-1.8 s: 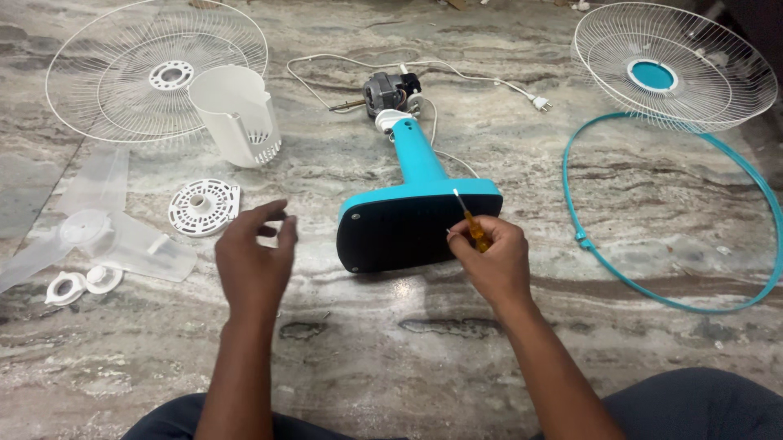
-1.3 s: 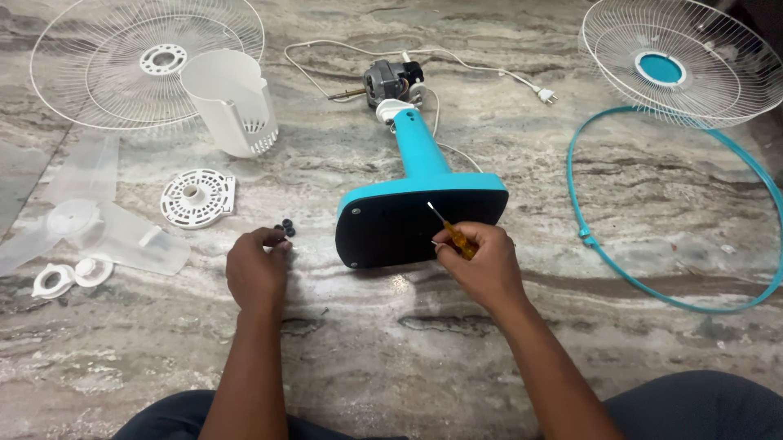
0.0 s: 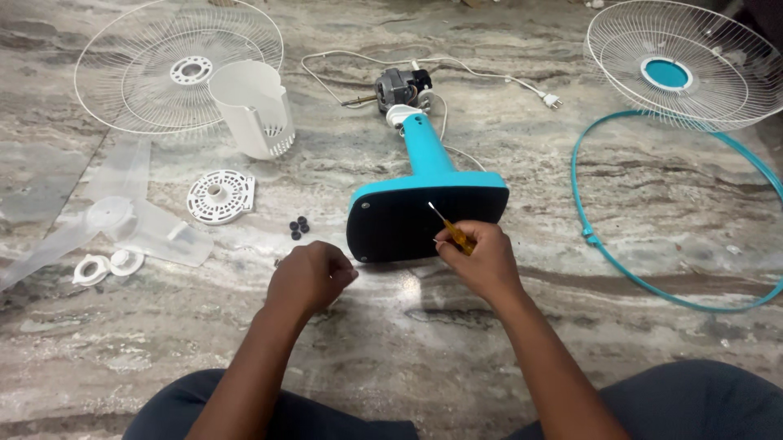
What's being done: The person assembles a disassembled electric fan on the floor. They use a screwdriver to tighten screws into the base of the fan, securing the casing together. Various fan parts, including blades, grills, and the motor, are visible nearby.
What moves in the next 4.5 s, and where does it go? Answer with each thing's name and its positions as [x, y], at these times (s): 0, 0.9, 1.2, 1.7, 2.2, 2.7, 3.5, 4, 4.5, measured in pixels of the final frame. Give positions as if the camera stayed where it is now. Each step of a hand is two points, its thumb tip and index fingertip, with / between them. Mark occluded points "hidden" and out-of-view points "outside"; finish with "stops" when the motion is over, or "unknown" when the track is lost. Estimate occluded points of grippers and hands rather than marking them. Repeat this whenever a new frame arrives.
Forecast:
yellow-handled screwdriver: [454, 232] [437, 244] [419, 291] [419, 275] [401, 284] [403, 283] [396, 306] stops
turquoise fan base with stand and motor: [429, 188] [428, 190] [433, 187] [432, 186] [443, 183] stops
left hand: [352, 275]/[345, 274] [362, 262]/[365, 272] [369, 264]/[370, 278] [357, 263]/[353, 226] [373, 261]/[368, 226] [375, 262]/[372, 229] stops
right hand: [439, 244]/[440, 241] [427, 262]/[429, 256] [422, 304]/[424, 295] [411, 293]/[422, 290] [402, 298]/[410, 296] [406, 296]/[409, 301] [395, 296]/[386, 310] stops

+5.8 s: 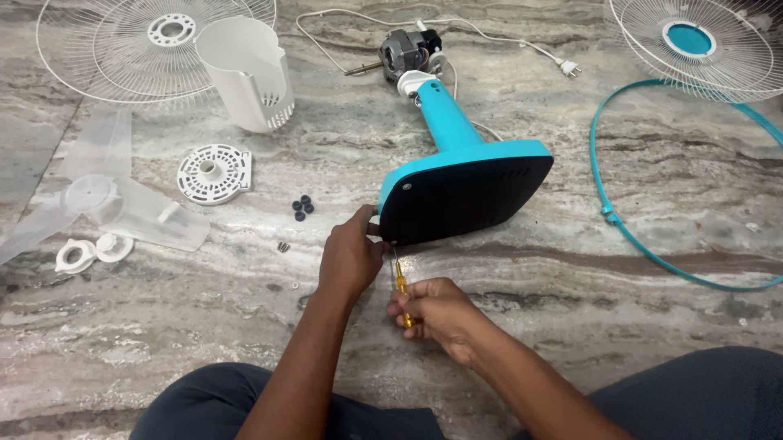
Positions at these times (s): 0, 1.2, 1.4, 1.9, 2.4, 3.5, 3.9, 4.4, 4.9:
yellow-handled screwdriver: [403, 292] [413, 266] [412, 266] [417, 270] [414, 268] [408, 280] stops
left hand: [384, 245]/[382, 212] [388, 243]/[386, 210] [388, 244]/[386, 210] [387, 245]/[385, 213] [390, 247]/[387, 208] [404, 263]/[377, 211] [400, 266]/[381, 208] [409, 262]/[381, 210] [402, 262]/[383, 209]
right hand: [400, 301]/[392, 304] [420, 267]/[409, 278] [417, 271]/[411, 274] [417, 274]/[418, 275] [411, 277]/[418, 273] [408, 300]/[411, 303] [400, 305]/[411, 306] [405, 304]/[403, 306] [394, 308]/[413, 298]

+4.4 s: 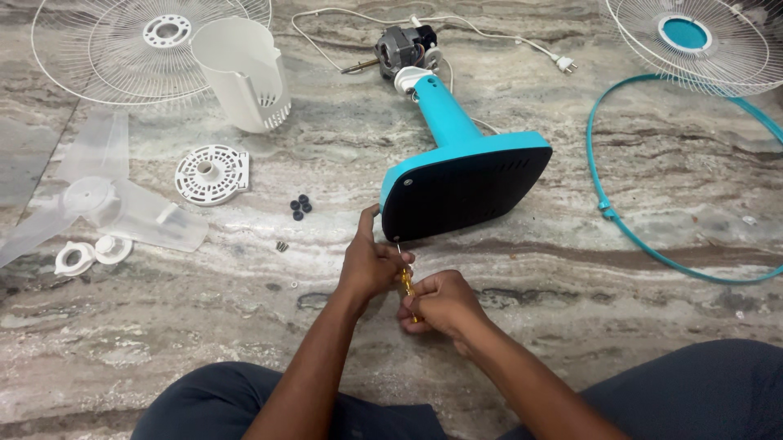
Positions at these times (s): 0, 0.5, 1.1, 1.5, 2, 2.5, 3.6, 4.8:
yellow-handled screwdriver: [407, 282] [408, 281] [408, 283] [407, 284] [407, 284] [406, 282] [411, 275] [428, 262]
left hand: [408, 258]/[379, 208] [401, 258]/[382, 207] [414, 260]/[379, 207] [408, 262]/[378, 207] [410, 259]/[378, 208] [402, 263]/[379, 206] [392, 262]/[374, 209] [398, 240]/[378, 229]
right hand: [405, 301]/[403, 303] [394, 304]/[412, 294] [401, 307]/[414, 298] [405, 301]/[403, 296] [398, 309]/[412, 294] [402, 310]/[413, 295] [401, 299]/[415, 286] [419, 279]/[429, 268]

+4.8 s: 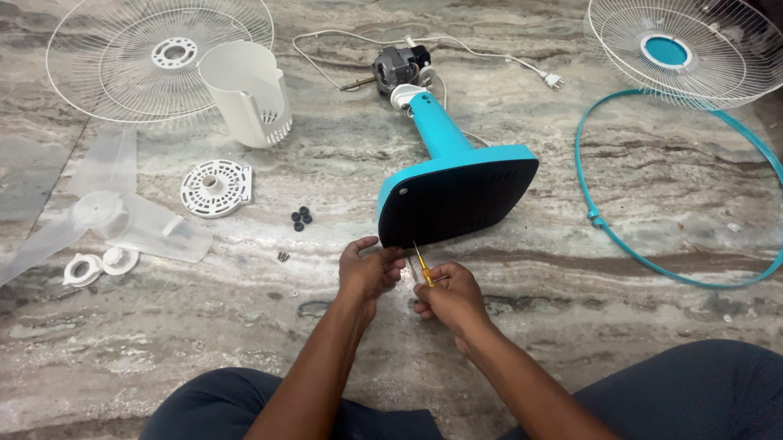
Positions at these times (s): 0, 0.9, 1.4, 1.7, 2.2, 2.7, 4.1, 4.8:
yellow-handled screwdriver: [425, 270] [422, 270] [422, 271] [422, 271] [421, 271] [423, 265] [439, 260] [449, 261]
left hand: [395, 250]/[376, 239] [399, 249]/[381, 239] [397, 249]/[382, 239] [397, 248]/[381, 240] [394, 253]/[368, 236] [395, 263]/[387, 258] [416, 279]/[412, 268] [396, 281]/[399, 276]

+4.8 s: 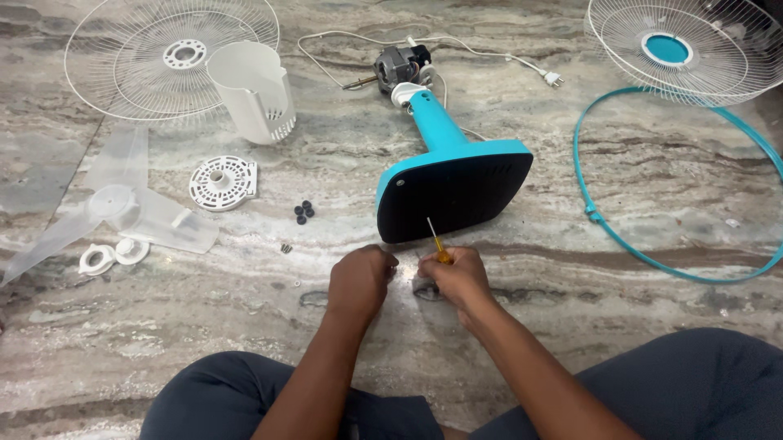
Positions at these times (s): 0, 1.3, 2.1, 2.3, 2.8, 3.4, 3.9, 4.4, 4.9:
yellow-handled screwdriver: [440, 249] [434, 249] [426, 247] [434, 244] [467, 258] [453, 248] stops
small black rubber foot: [301, 220] [299, 219] [351, 235] [365, 239] [401, 256] [419, 257] stops
small metal screw: hidden [410, 256] [404, 258] [411, 260] [432, 263] [422, 254] hidden hidden hidden
left hand: [389, 268]/[392, 264] [301, 229]/[296, 215] [312, 216]/[310, 213] [361, 242]/[359, 243] [392, 257]/[397, 257] [412, 253]/[416, 253] [420, 258]/[418, 254] [418, 257]/[416, 252] [415, 254]/[418, 255]
right hand: [422, 267]/[423, 267] [416, 268]/[418, 271] [409, 267]/[410, 269] [411, 263]/[410, 264] [433, 270]/[435, 266] [426, 256]/[430, 252] [428, 260]/[430, 252] [429, 261]/[431, 249] [429, 259]/[431, 245]

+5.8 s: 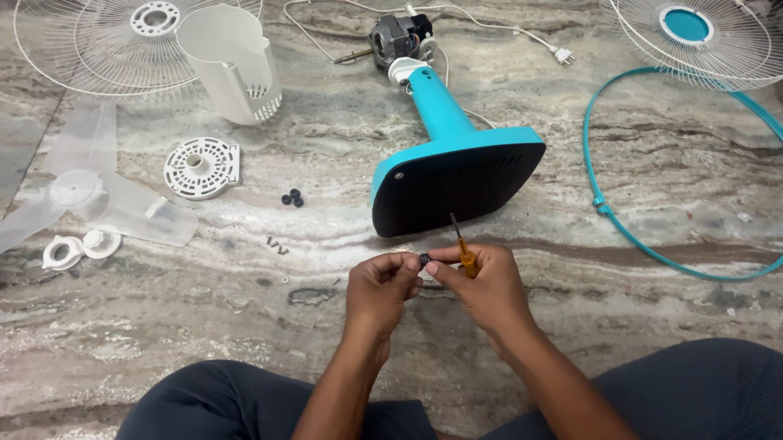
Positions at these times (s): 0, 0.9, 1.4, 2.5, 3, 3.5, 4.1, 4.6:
small metal screw: hidden hidden hidden [432, 262] [429, 267] [429, 264] [412, 254] [412, 252]
left hand: [417, 258]/[421, 262] [376, 263]/[376, 259] [384, 266]/[382, 266] [426, 263]/[421, 260] [425, 266]/[423, 258] [429, 273]/[428, 251] [411, 258]/[411, 241] [408, 256]/[409, 239]
right hand: [429, 268]/[432, 257] [435, 264]/[433, 262] [436, 263]/[432, 263] [438, 264]/[435, 263] [438, 269]/[434, 265] [436, 264]/[433, 260] [446, 256]/[464, 216] [450, 242]/[449, 236]

